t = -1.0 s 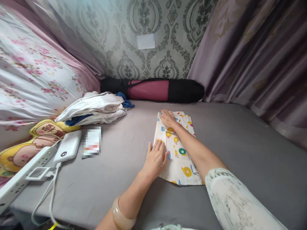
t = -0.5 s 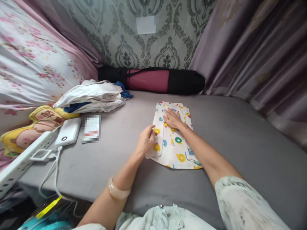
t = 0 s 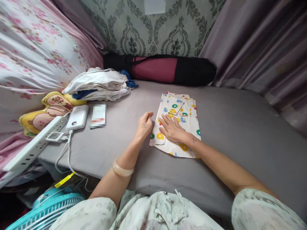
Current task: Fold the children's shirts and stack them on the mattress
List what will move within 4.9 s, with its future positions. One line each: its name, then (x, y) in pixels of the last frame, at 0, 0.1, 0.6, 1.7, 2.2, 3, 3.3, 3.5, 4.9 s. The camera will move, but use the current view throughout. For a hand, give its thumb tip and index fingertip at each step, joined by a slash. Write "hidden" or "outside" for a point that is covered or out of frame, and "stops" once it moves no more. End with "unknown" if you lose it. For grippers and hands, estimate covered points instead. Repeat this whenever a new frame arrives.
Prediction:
white children's shirt with colorful letters: (177, 124) (177, 124) (177, 124) (180, 124) (180, 120) (182, 117) (180, 117) stops
left hand: (150, 116)/(154, 114) (150, 117)/(154, 114) (164, 127)/(163, 118) (170, 151)/(172, 149) (170, 139)/(169, 141) (158, 130)/(157, 133) (159, 125)/(156, 128) (158, 127)/(159, 126) (176, 133)/(173, 123)

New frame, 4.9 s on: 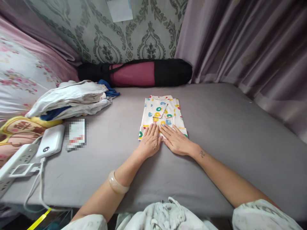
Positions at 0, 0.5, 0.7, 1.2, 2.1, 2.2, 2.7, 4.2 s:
white children's shirt with colorful letters: (163, 119) (163, 119) (163, 119) (163, 119) (163, 119) (163, 119) (162, 117) (166, 133)
right hand: (163, 139)/(158, 128) (166, 141)/(160, 130) (168, 140)/(162, 128) (172, 136)/(170, 125) (170, 136)/(169, 125) (169, 137)/(168, 126) (171, 138)/(166, 126) (191, 140)/(183, 140)

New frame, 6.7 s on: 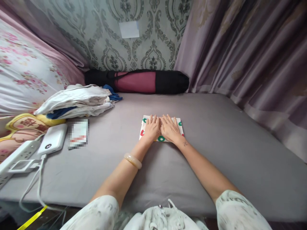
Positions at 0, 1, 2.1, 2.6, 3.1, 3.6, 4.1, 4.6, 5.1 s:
left hand: (160, 124)/(159, 118) (155, 123)/(150, 117) (161, 129)/(156, 122) (157, 132)/(155, 123) (158, 126)/(158, 121) (160, 125)/(156, 118) (161, 125)/(160, 119) (153, 121)/(155, 118) (142, 122)/(145, 118)
right hand: (163, 125)/(161, 117) (167, 124)/(171, 118) (165, 128)/(166, 121) (168, 130)/(169, 123) (169, 125)/(169, 119) unknown

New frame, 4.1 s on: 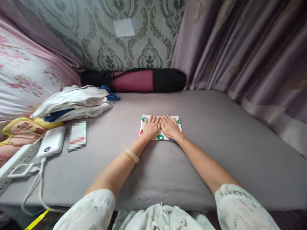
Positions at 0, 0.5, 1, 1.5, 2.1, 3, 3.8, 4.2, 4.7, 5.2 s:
white children's shirt with colorful letters: (161, 128) (161, 128) (161, 128) (161, 128) (161, 128) (162, 128) (162, 120) (162, 107) (161, 121) (161, 122)
left hand: (160, 124)/(159, 118) (152, 120)/(154, 117) (141, 122)/(144, 118) (137, 121)/(140, 117) (157, 127)/(152, 120) (149, 118)/(148, 117) (150, 107)/(152, 104) (146, 105)/(152, 104) (146, 132)/(152, 131) (160, 117)/(159, 111)
right hand: (162, 123)/(161, 117) (156, 124)/(156, 117) (150, 124)/(151, 118) (141, 130)/(142, 119) (161, 125)/(164, 118) (167, 119)/(168, 117) (175, 112)/(171, 111) (177, 108)/(171, 108) (177, 133)/(169, 131) (162, 118)/(160, 111)

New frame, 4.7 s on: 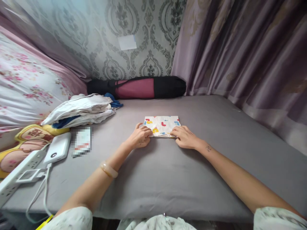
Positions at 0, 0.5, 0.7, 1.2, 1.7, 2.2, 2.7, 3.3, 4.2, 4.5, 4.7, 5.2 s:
left hand: (148, 137)/(154, 136) (161, 122)/(160, 116) (162, 123)/(161, 117) (161, 123)/(161, 118) (161, 123)/(161, 119) (160, 122)/(160, 117) (159, 121)/(155, 116) (159, 121)/(150, 117) (159, 123)/(156, 117) (161, 125)/(159, 120) (158, 122)/(156, 117) (157, 123)/(154, 118)
right hand: (178, 137)/(170, 136) (163, 123)/(162, 116) (163, 124)/(161, 117) (163, 124)/(161, 118) (163, 123)/(161, 118) (163, 123)/(161, 118) (164, 122)/(166, 116) (165, 122)/(172, 116) (166, 123)/(168, 117) (164, 125)/(164, 119) (162, 123)/(162, 118) (159, 124)/(158, 119)

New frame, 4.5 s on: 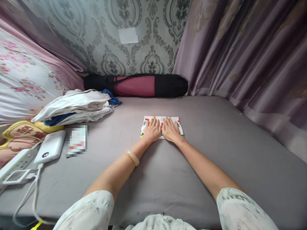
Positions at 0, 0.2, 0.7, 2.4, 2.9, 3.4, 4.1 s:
white children's shirt with colorful letters: (162, 127) (162, 127) (162, 127) (168, 129) (237, 139) (264, 146) (265, 149)
left hand: (161, 126)/(159, 121) (158, 123)/(156, 118) (157, 124)/(154, 118) (160, 119)/(158, 120) (221, 134)/(217, 134) (246, 145)/(244, 146) (239, 152)/(234, 150)
right hand: (163, 126)/(164, 120) (162, 125)/(162, 118) (159, 125)/(158, 119) (190, 131)/(189, 133) (255, 137)/(261, 139) (297, 142)/(288, 139) (286, 148)/(278, 145)

